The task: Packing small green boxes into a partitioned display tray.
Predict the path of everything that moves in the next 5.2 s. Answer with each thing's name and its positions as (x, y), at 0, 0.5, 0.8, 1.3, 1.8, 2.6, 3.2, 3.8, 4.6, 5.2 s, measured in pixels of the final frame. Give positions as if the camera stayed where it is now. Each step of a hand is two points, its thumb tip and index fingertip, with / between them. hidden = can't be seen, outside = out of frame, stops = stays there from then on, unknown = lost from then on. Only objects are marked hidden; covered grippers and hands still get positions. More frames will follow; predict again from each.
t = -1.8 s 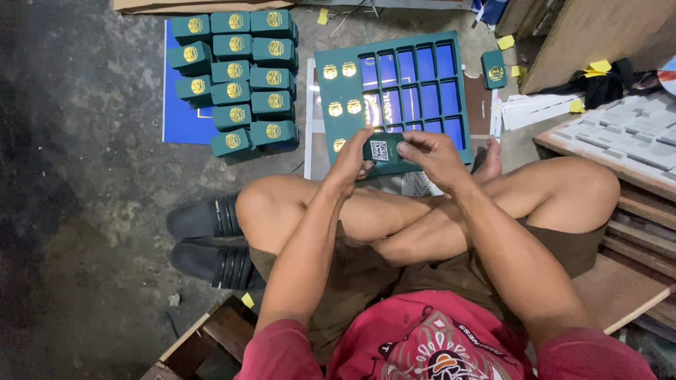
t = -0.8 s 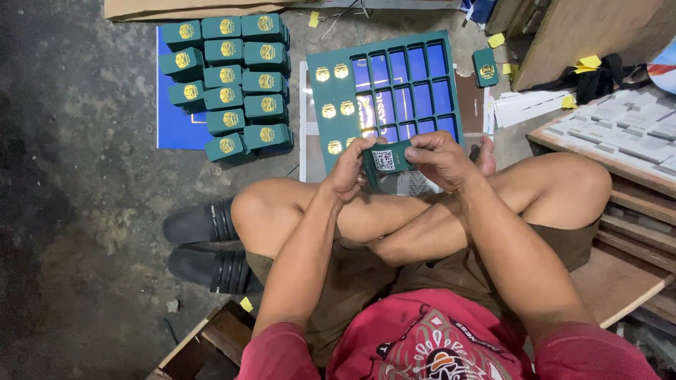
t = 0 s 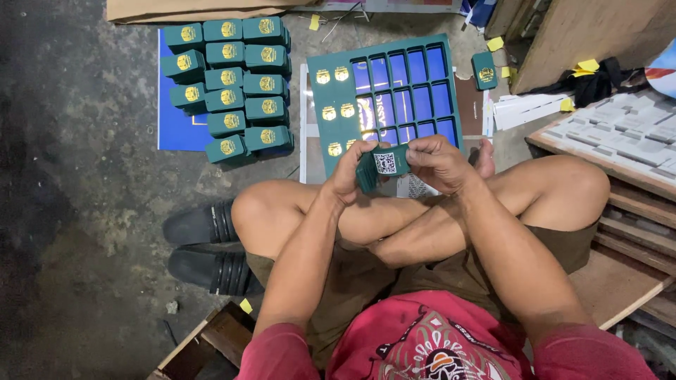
stack of green cards with gold emblem: (382, 165) (380, 165) (379, 166) (377, 166) (374, 166) (307, 134) (174, 84) (184, 83) (179, 92) (179, 92)
left hand: (370, 141)/(387, 150) (369, 140)/(385, 152) (370, 140)/(387, 152) (370, 139)/(389, 149) (374, 133)/(393, 147) (296, 131)/(292, 122) (162, 88)/(161, 85) (169, 84)/(167, 84) (147, 86)/(149, 93) (379, 206)/(369, 195)
right hand: (404, 151)/(405, 159) (403, 152)/(405, 159) (406, 153)/(405, 160) (411, 156)/(408, 156) (412, 146)/(397, 154) (317, 155)/(310, 133) (328, 161)/(318, 127) (330, 158)/(318, 128) (354, 146)/(349, 118) (563, 182)/(592, 149)

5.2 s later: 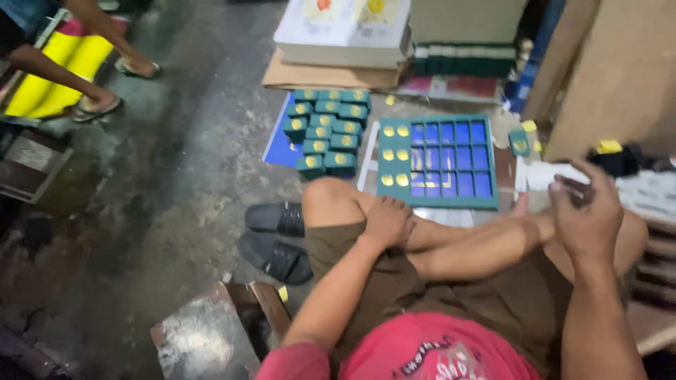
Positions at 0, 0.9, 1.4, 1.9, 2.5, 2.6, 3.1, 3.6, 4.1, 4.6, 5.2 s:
stack of green cards with gold emblem: (402, 133) (402, 133) (402, 133) (402, 133) (402, 133) (402, 133) (402, 133) (405, 144) (405, 140) (404, 144) (401, 147)
left hand: (413, 220)/(406, 212) (386, 174)/(376, 174) (377, 165)/(371, 168) (378, 164)/(374, 166) (392, 148)/(374, 137) (387, 144)/(374, 132) (396, 158)/(382, 135) (401, 178)/(386, 140) (405, 176)/(386, 139) (412, 176)/(385, 140) (413, 168)/(382, 136)
right hand: (557, 190)/(575, 163) (511, 174)/(519, 163) (475, 181)/(492, 182) (488, 176)/(495, 180) (428, 148)/(430, 140) (418, 147)/(416, 143) (408, 151)/(414, 144) (405, 146)/(421, 145) (405, 137)/(418, 137) (405, 133)/(410, 144) (406, 129)/(407, 136)

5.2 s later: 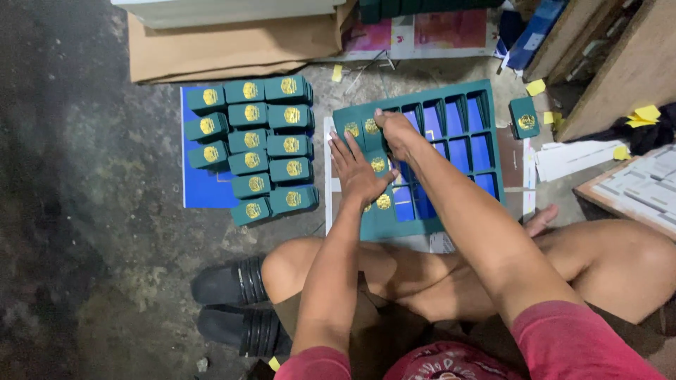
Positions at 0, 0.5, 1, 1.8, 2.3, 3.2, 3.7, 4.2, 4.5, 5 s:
stack of green cards with gold emblem: (372, 131) (374, 129) (371, 136) (363, 139) (381, 171) (473, 344) (437, 312) (429, 330) stops
left hand: (396, 170)/(346, 132) (390, 159)/(346, 128) (372, 126)/(359, 127) (364, 125)/(357, 125) (379, 149)/(365, 136) (418, 260)/(418, 250) (408, 265)/(409, 265) (413, 276)/(417, 287) (411, 275)/(413, 288) (408, 274)/(407, 287)
right hand: (374, 107)/(377, 111) (367, 105)/(371, 106) (370, 111)/(371, 118) (371, 104)/(380, 113) (383, 157)/(382, 138) (460, 319)/(458, 299) (440, 294)/(434, 290) (440, 295)/(436, 298) (442, 291)/(433, 293) (441, 290)/(431, 288)

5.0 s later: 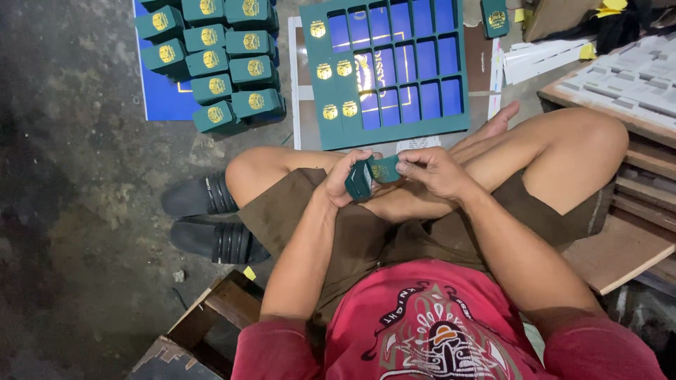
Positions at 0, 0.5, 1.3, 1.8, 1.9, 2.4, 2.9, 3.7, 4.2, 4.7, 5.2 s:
stack of green cards with gold emblem: (370, 175) (371, 176) (368, 178) (370, 174) (369, 172) (377, 161) (392, 146) (397, 136) (391, 126) (370, 143) (373, 152)
left hand: (367, 151)/(366, 165) (368, 152)/(368, 165) (366, 152)/(366, 166) (364, 147)/(366, 164) (370, 139)/(370, 154) (374, 130)/(377, 150) (383, 145)/(385, 139) (368, 122)/(383, 124) (369, 100)/(370, 99) (353, 125)/(361, 126) (360, 130)/(365, 139)
right hand: (400, 167)/(391, 166) (399, 167)/(390, 167) (397, 169)/(387, 165) (394, 165)/(387, 166) (395, 166)/(392, 160) (395, 160)/(389, 148) (411, 136)/(399, 138) (410, 143)/(407, 112) (403, 136)/(405, 100) (388, 142)/(386, 136) (391, 148)/(392, 147)

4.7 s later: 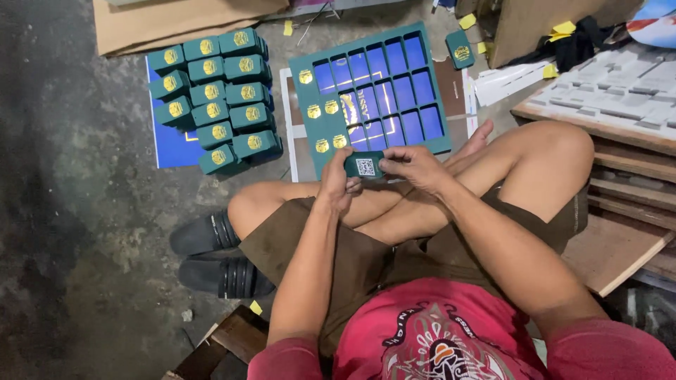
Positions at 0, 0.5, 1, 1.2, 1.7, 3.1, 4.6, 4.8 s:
stack of green cards with gold emblem: (364, 166) (363, 172) (360, 176) (361, 176) (361, 177) (370, 155) (206, 150) (144, 151)
left hand: (348, 151)/(356, 152) (354, 155)/(360, 163) (354, 156)/(357, 168) (355, 157)/(357, 170) (355, 158)/(356, 170) (342, 141)/(358, 139) (239, 150)/(240, 150) (164, 156)/(167, 154)
right hand: (381, 164)/(378, 158) (384, 169)/(385, 168) (384, 170)/(382, 171) (387, 171)/(381, 170) (389, 173)/(381, 168) (389, 160)/(379, 137) (392, 153)/(397, 116) (389, 154)/(392, 116)

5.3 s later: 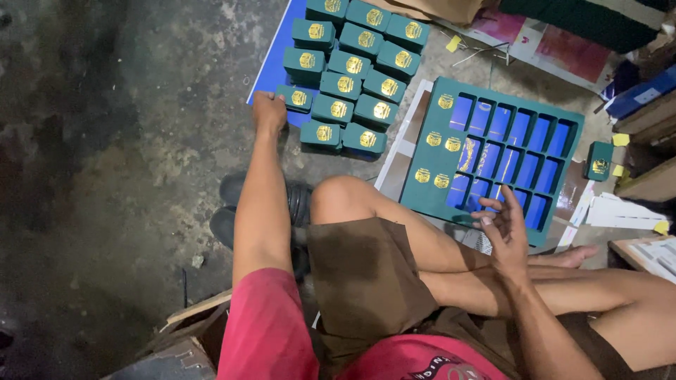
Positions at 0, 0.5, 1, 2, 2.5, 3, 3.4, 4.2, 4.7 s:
left hand: (278, 94)/(271, 95) (272, 89)/(263, 93) (428, 159)/(424, 139) (422, 146)/(416, 145) (422, 148)/(415, 145) (423, 147)/(410, 141) (423, 148)/(410, 143) (442, 195)/(441, 128) (440, 203)/(436, 126)
right hand: (487, 218)/(509, 185) (492, 214)/(509, 186) (490, 185)/(497, 166) (465, 160)/(454, 153) (451, 157)/(446, 144) (448, 159)/(446, 148) (449, 160)/(448, 148) (447, 156)/(450, 139) (440, 152)/(442, 139)

